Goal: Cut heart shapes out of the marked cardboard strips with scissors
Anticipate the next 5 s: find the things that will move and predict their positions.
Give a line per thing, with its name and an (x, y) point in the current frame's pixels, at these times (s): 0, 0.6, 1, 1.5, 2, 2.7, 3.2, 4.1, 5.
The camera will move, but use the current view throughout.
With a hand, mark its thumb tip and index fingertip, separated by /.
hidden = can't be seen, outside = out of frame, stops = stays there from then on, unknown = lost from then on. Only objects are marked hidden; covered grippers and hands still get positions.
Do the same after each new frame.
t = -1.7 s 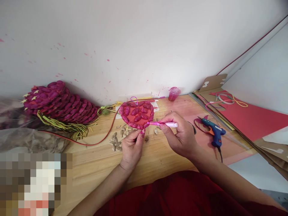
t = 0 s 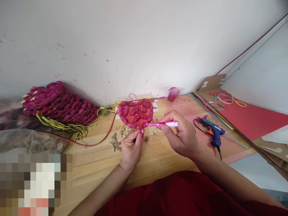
pink painted heart ornament: (135, 113) (135, 114) (135, 114) (135, 114) (136, 113) (141, 113) (148, 118) (150, 117) (153, 119)
white and pink paintbrush: (162, 124) (162, 126) (161, 125) (163, 124) (164, 121) (164, 118) (166, 120) (167, 121) (166, 123)
right hand: (162, 124)/(162, 125) (161, 127)/(161, 126) (161, 126)/(161, 126) (162, 125)/(162, 125) (164, 120)/(163, 121) (163, 116)/(163, 118) (163, 117)/(165, 119) (165, 118)/(166, 121) (164, 120)/(165, 123)

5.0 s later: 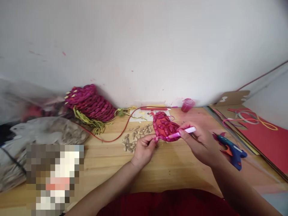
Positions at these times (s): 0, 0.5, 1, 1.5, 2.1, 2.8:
pink painted heart ornament: (166, 127) (165, 128) (166, 127) (168, 127) (172, 135) (167, 132)
white and pink paintbrush: (181, 133) (182, 133) (183, 134) (187, 142) (222, 155) (212, 104)
left hand: (160, 137)/(162, 137) (159, 138)/(164, 140) (160, 138)/(163, 139) (161, 140)/(164, 140) (166, 145)/(168, 141) (164, 145)/(164, 141)
right hand: (179, 130)/(179, 133) (178, 131)/(180, 133) (181, 132)/(182, 133) (185, 139)/(185, 140) (222, 150)/(221, 150) (221, 100)/(217, 101)

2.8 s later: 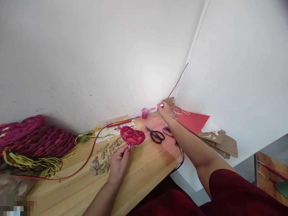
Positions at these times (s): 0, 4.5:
pink painted heart ornament: (132, 136) outside
white and pink paintbrush: (156, 107) (148, 111)
left hand: (131, 147)/(132, 145) outside
right hand: (158, 104)/(158, 105) (154, 169)/(153, 166)

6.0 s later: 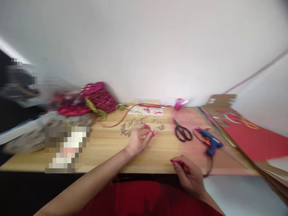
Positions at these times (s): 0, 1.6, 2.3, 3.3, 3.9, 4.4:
cardboard strip marked with hearts: (260, 168) (260, 168) outside outside outside outside
cardboard stack topped with red paper: (252, 138) (267, 139) (273, 142) outside outside outside
right hand: (176, 162)/(172, 162) outside outside outside outside outside

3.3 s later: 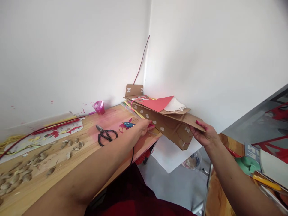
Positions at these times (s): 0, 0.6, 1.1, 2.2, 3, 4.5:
cardboard strip marked with hearts: (173, 118) (176, 121) (175, 125) (171, 128) (147, 154) (138, 150)
cardboard stack topped with red paper: (158, 104) (156, 106) (155, 107) (153, 105) (162, 119) (162, 121)
left hand: (154, 119)/(153, 118) (153, 115)/(151, 115) (153, 115)/(149, 111) (151, 114)/(151, 116) (124, 135)/(122, 139) (115, 127)/(112, 127)
right hand: (194, 121)/(196, 118) (193, 123)/(195, 120) (188, 127)/(190, 125) (185, 118)/(175, 111) (191, 136)/(185, 129) (188, 135)/(192, 132)

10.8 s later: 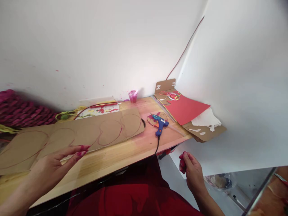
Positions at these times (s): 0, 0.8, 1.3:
left hand: (83, 153)/(88, 150) (43, 203)/(56, 191) (42, 200)/(57, 189)
right hand: (184, 151)/(181, 158) (136, 127)/(143, 118) (126, 127)/(132, 127)

